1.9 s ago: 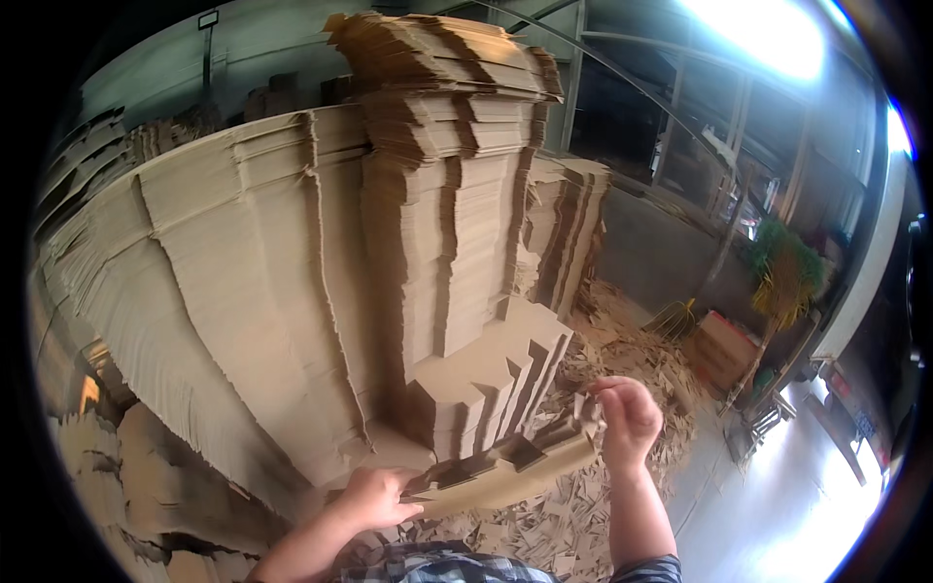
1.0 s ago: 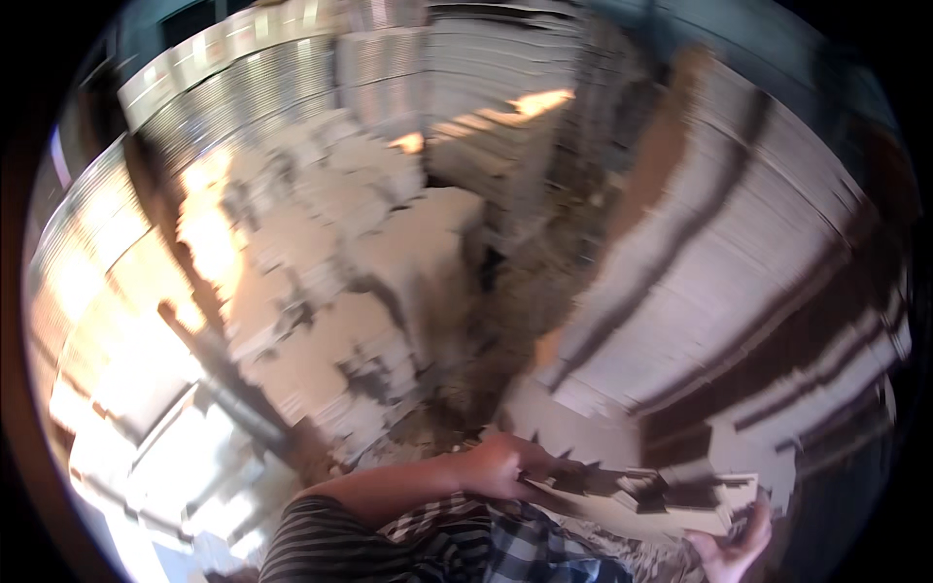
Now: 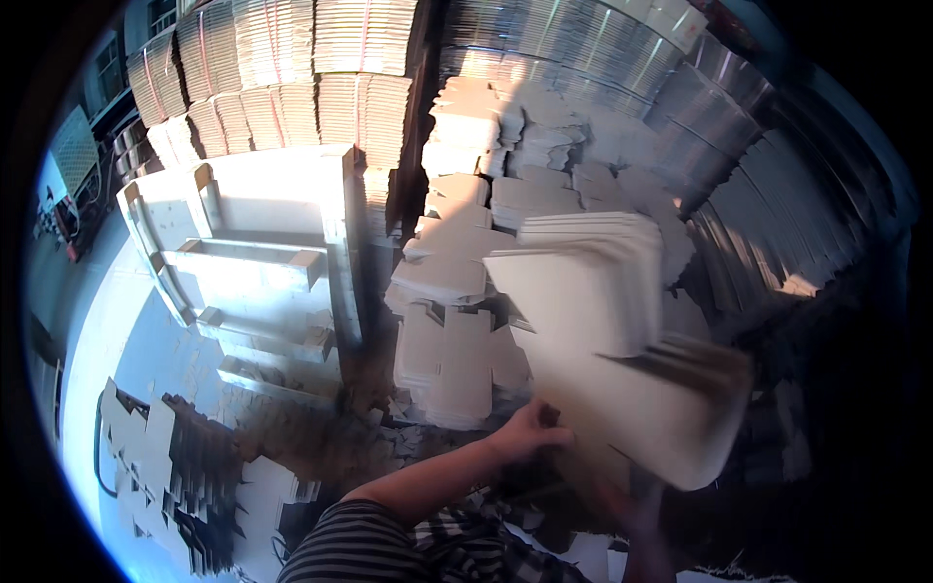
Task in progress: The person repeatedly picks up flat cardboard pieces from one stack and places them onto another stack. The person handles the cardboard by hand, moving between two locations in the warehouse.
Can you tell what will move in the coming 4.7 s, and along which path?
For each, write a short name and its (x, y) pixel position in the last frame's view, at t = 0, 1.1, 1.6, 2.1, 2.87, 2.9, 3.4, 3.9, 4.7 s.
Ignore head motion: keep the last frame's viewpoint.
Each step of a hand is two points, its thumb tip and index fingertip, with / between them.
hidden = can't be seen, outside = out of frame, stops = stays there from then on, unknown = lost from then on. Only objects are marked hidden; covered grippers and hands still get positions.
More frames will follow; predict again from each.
bundle of flat die-cut cardboard blanks: (612, 364) (481, 357) (483, 363) hidden hidden hidden hidden hidden hidden
left hand: (566, 431)/(569, 402) (401, 358)/(400, 339) (412, 341)/(413, 336) (612, 294)/(606, 261) unknown
right hand: (596, 482)/(619, 443) (560, 365)/(572, 354) (557, 372)/(554, 381) (585, 514)/(590, 488) unknown

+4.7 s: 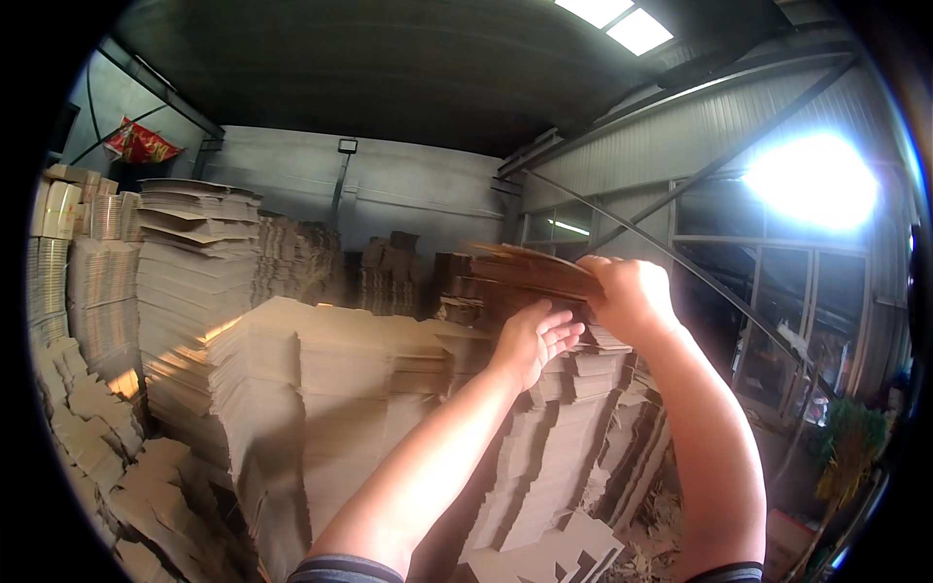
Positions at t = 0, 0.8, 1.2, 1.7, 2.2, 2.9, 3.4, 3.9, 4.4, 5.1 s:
bundle of flat die-cut cardboard blanks: (542, 274) (573, 308) (592, 343) (586, 343) (637, 418) (613, 457) (525, 568) outside (491, 563) outside
left hand: (545, 300)/(551, 304) (481, 310)/(553, 293) (483, 339)/(531, 323) (475, 319)/(515, 305) (505, 389)/(547, 390) (513, 572)/(526, 514) outside outside outside outside/(289, 582)
right hand: (599, 290)/(588, 270) (667, 392)/(656, 365) (684, 466)/(684, 460) (669, 453)/(673, 443) (716, 575)/(709, 579) (724, 582)/(717, 561) outside outside outside outside

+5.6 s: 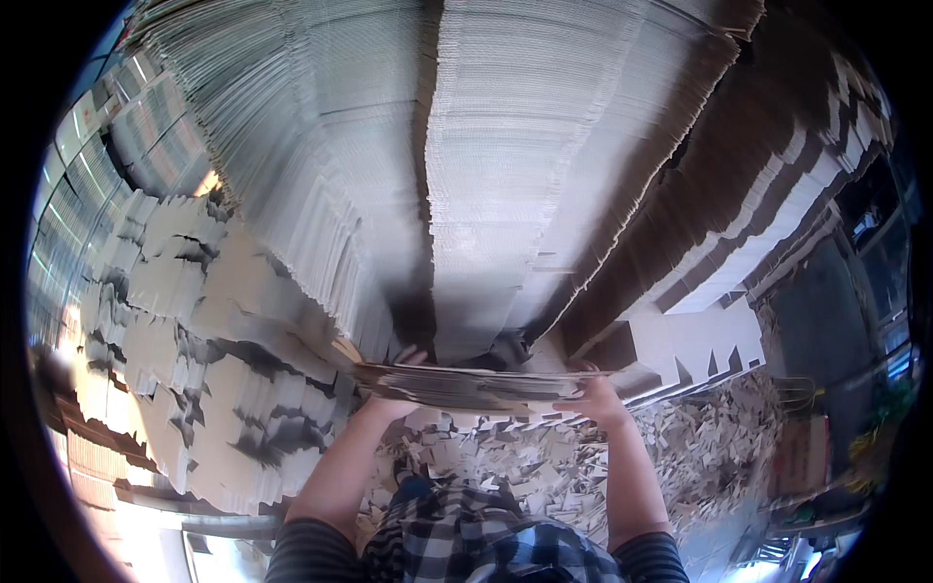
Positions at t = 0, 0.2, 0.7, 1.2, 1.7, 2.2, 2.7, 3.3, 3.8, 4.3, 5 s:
bundle of flat die-cut cardboard blanks: (481, 388) (479, 385) (496, 384) (473, 360) (499, 362) (506, 362) (498, 342) (546, 420) (645, 433) (652, 469) (661, 452)
left hand: (434, 397)/(416, 346) (434, 393)/(405, 341) (455, 394)/(428, 331) (443, 390)/(424, 357) (467, 394)/(441, 352) (468, 400)/(449, 349) (466, 394)/(451, 369) (491, 461)/(493, 444) (590, 466)/(592, 446) (594, 483)/(602, 466) (614, 485)/(619, 465)
right hand: (558, 406)/(568, 366) (556, 405)/(566, 364) (541, 411)/(543, 382) (547, 395)/(556, 358) (551, 388)/(562, 354) (551, 396)/(555, 373) (555, 397)/(557, 375) (599, 482)/(609, 476) (685, 487)/(702, 478) (683, 512)/(700, 498) (687, 498)/(704, 479)

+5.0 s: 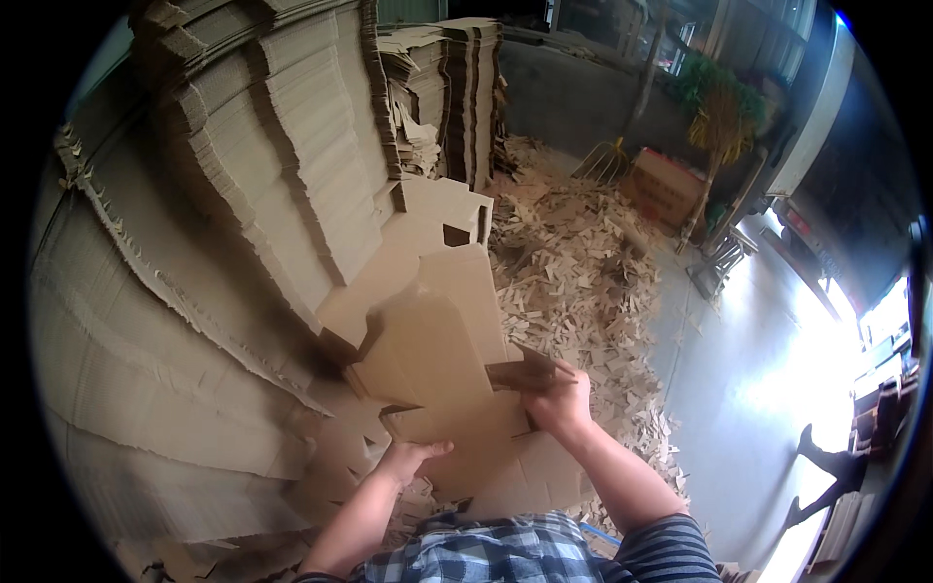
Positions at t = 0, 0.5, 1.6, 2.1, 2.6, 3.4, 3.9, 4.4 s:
bundle of flat die-cut cardboard blanks: (455, 382) (492, 357) (502, 328) (495, 311) (496, 355) (498, 355) (488, 363) (486, 359)
left hand: (451, 445)/(447, 420) (485, 423)/(480, 396) (470, 389)/(458, 373) (478, 401)/(473, 375) (464, 433)/(464, 406) (483, 457)/(488, 432) (472, 458)/(477, 440) (466, 437)/(468, 417)
right hand: (527, 385)/(521, 356) (585, 344)/(593, 324) (624, 418)/(625, 402) (647, 393)/(640, 375) (627, 443)/(627, 433) (608, 449)/(628, 432) (606, 455)/(614, 447) (655, 436)/(673, 422)

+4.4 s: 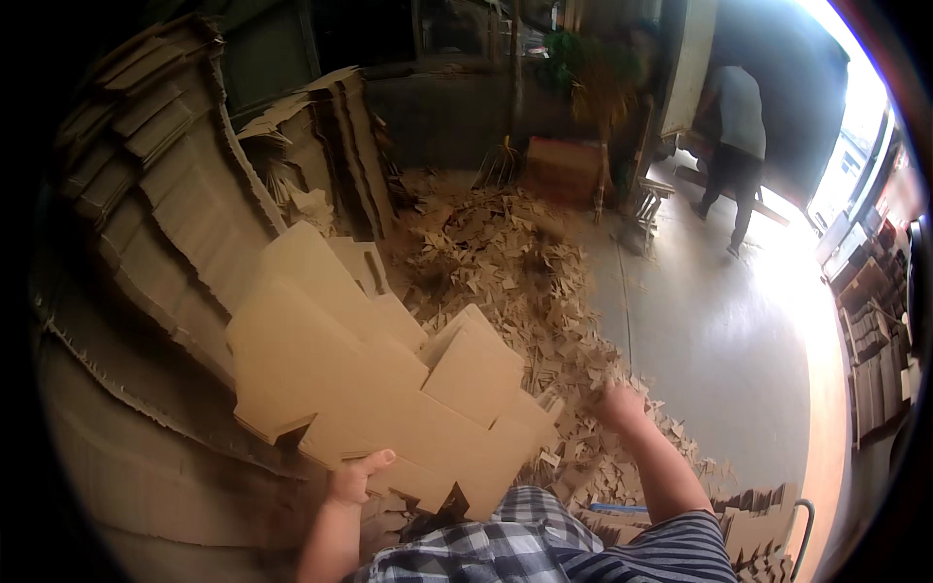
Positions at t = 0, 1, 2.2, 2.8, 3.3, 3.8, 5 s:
bundle of flat die-cut cardboard blanks: (382, 386) (401, 372) (332, 378) outside outside outside outside
left hand: (389, 458)/(387, 441) (401, 459)/(399, 435) (378, 490)/(379, 476) outside outside unknown
right hand: (593, 403)/(608, 384) (529, 429)/(529, 415) (522, 452)/(512, 416) outside outside outside outside

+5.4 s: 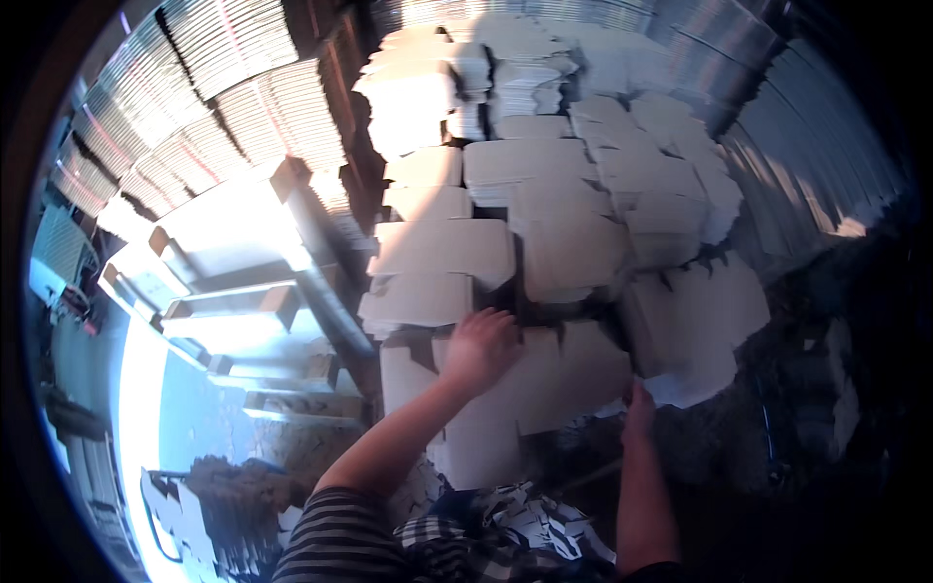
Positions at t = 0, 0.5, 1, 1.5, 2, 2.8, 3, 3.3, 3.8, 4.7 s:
bundle of flat die-cut cardboard blanks: (518, 391) (498, 384) hidden hidden hidden hidden hidden hidden hidden hidden
left hand: (506, 347)/(501, 317) (402, 374)/(380, 364) (645, 424)/(642, 386) unknown
right hand: (635, 381)/(628, 386) (616, 374)/(619, 385) (628, 511)/(615, 507) unknown

